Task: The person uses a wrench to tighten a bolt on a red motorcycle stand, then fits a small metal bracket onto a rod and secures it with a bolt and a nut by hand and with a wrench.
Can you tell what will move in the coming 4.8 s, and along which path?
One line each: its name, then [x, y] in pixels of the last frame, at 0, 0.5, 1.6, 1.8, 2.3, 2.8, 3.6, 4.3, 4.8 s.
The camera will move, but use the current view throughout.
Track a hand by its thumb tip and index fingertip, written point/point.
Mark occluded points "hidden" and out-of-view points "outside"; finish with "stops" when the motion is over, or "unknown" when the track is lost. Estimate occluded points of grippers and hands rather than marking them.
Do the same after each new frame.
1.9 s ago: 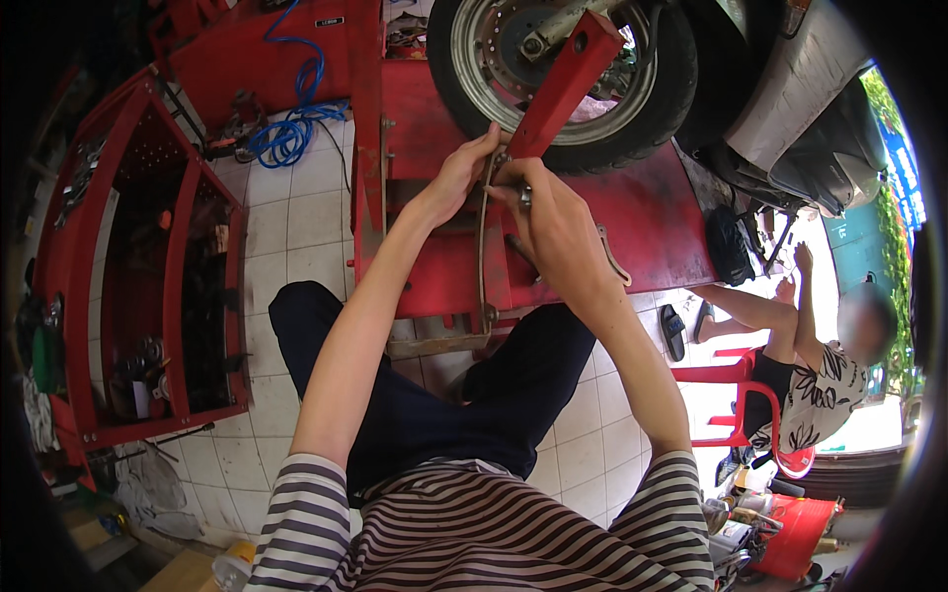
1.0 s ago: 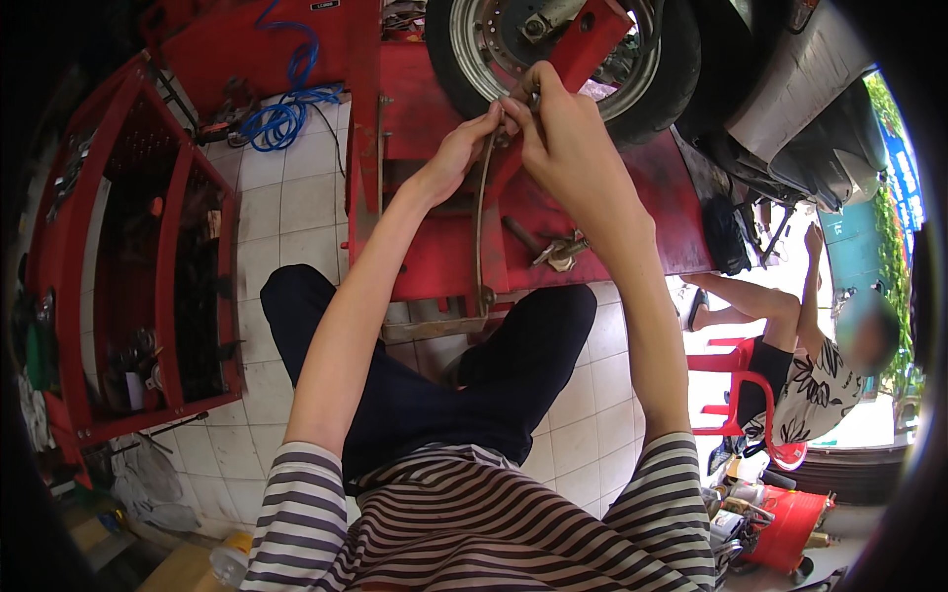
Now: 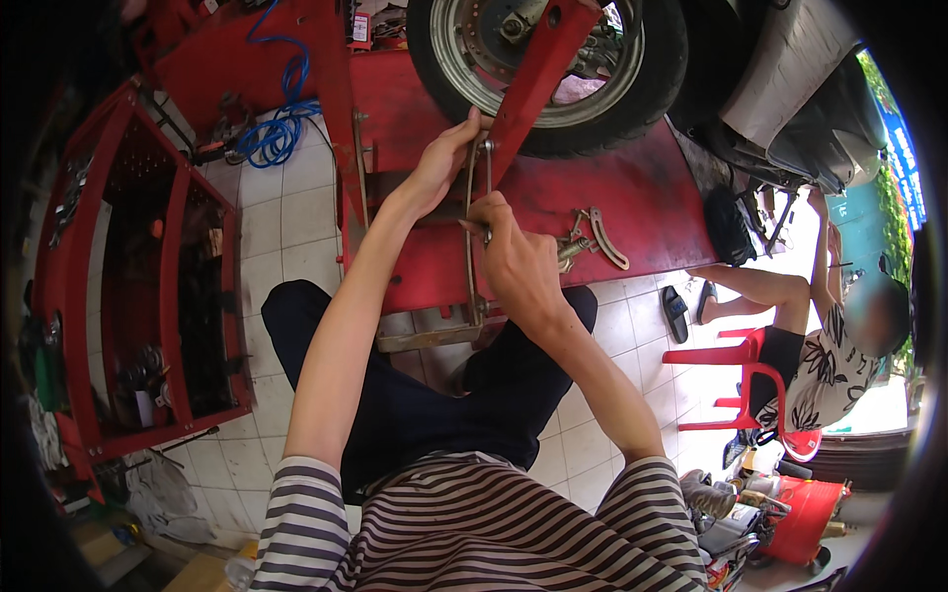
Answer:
silver combination wrench: [487, 192] [485, 198] [482, 189] [482, 189] [482, 188] [568, 254] [540, 342] stops
left hand: [471, 109]/[504, 129] [469, 107]/[504, 130] [470, 109]/[503, 130] [470, 108]/[504, 130] [469, 108]/[501, 132] [476, 110]/[474, 103] [474, 146]/[469, 136] [473, 150]/[478, 137] [436, 313]/[399, 292]
right hand: [477, 229]/[485, 216] [469, 242]/[476, 231] [481, 249]/[456, 220] [480, 250]/[453, 221] [474, 247]/[456, 229] [562, 296]/[572, 292] [573, 314]/[567, 315] [563, 312]/[558, 314] [566, 305]/[551, 312]

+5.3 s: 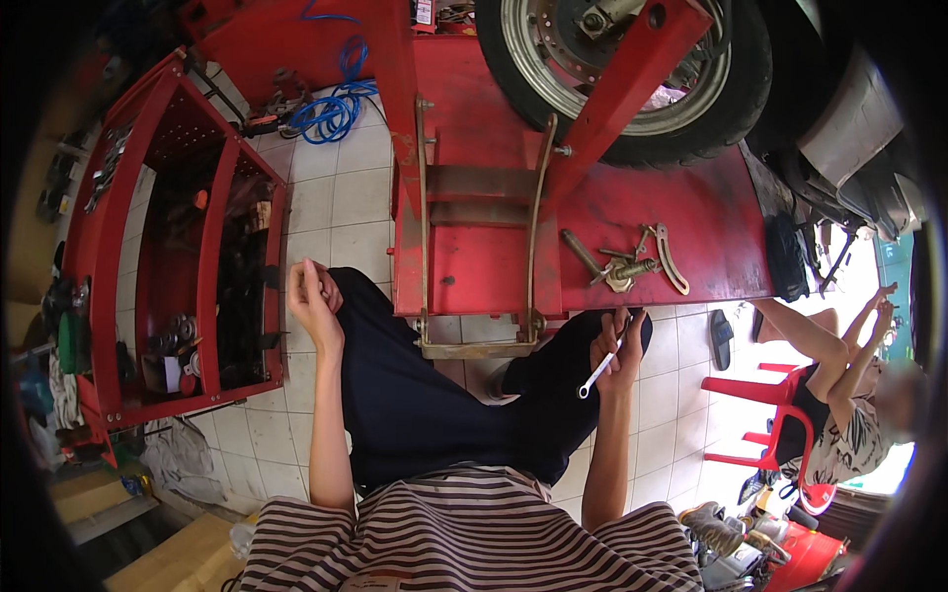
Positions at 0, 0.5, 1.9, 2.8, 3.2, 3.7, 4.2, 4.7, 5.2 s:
silver combination wrench: [606, 360] [596, 362] [595, 372] [592, 370] [590, 372] [592, 375] [591, 373] stops
left hand: [311, 262]/[321, 274] [307, 270]/[316, 287] [538, 222]/[521, 223] [549, 229]/[531, 215] [549, 233]/[532, 211] [547, 238]/[537, 199] [511, 232]/[537, 199] [509, 236]/[528, 200] [521, 228]/[525, 199]
right hand: [644, 310]/[621, 326] [635, 316]/[612, 335] [630, 312]/[604, 336] [629, 311]/[601, 335] [632, 312]/[601, 334] [635, 312]/[605, 335] [632, 312]/[603, 336] [612, 319]/[599, 333] [619, 313]/[590, 325]

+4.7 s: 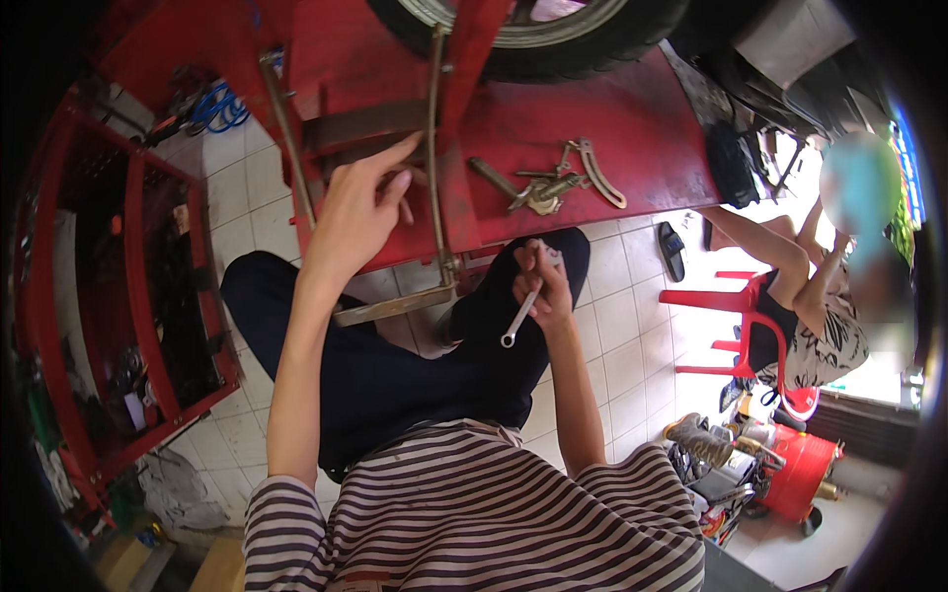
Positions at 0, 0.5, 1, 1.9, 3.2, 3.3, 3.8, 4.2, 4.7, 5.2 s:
silver combination wrench: [526, 306] [525, 305] [522, 304] [644, 217] [608, 170] [609, 168] [611, 167] [605, 166] [605, 165] [644, 162]
left hand: [407, 176]/[423, 134] [416, 165]/[419, 134] [423, 176]/[413, 140] [209, 279]/[217, 281] [225, 277]/[229, 283] [226, 276]/[230, 281] [227, 279]/[229, 281] [227, 282]/[231, 284] [230, 280]/[235, 286] [234, 278]/[240, 284]
right hand: [545, 247]/[532, 264] [552, 240]/[520, 257] [554, 237]/[518, 261] [606, 190]/[623, 189] [589, 187]/[592, 169] [589, 189]/[594, 173] [591, 190]/[601, 171] [584, 189]/[595, 165] [585, 177]/[596, 161] [626, 150]/[625, 147]

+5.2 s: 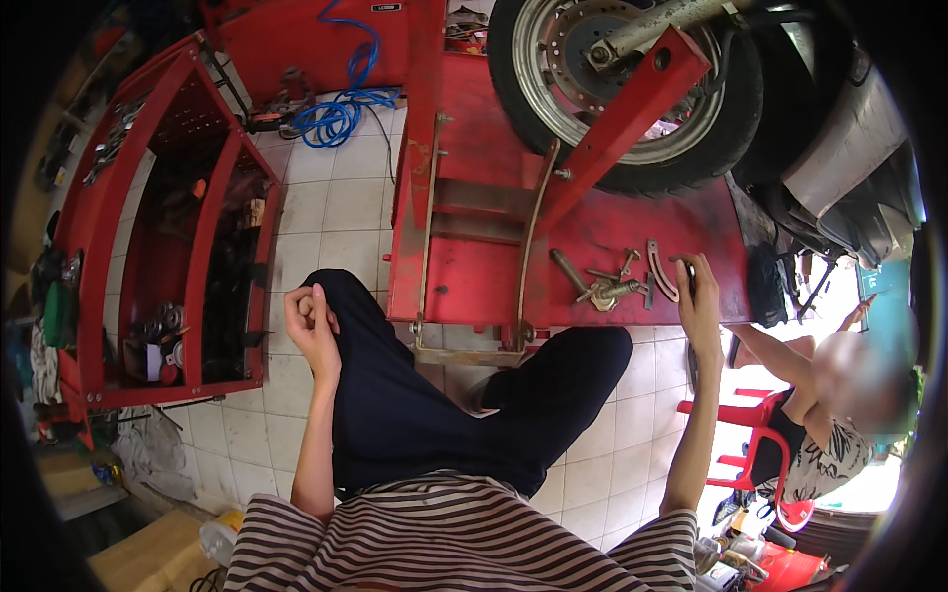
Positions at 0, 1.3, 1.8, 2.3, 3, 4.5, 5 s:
silver combination wrench: [692, 277] [656, 278] [653, 273] [691, 288] [516, 396] [558, 405] [555, 411]
small flat metal bracket: [647, 295] [647, 295] [647, 295] [668, 298] [471, 383] [479, 372] [480, 372]
left hand: [315, 287]/[318, 295] [314, 292]/[315, 297] [318, 289]/[318, 294] [328, 311]/[335, 319] [479, 408]/[479, 389] [468, 366]/[460, 379] [466, 366]/[453, 378]
right hand: [680, 264]/[679, 261] [631, 292]/[639, 275] [632, 286]/[647, 266] [663, 286]/[671, 279] [485, 368]/[494, 366] [596, 382]/[558, 371] [588, 382]/[550, 373]

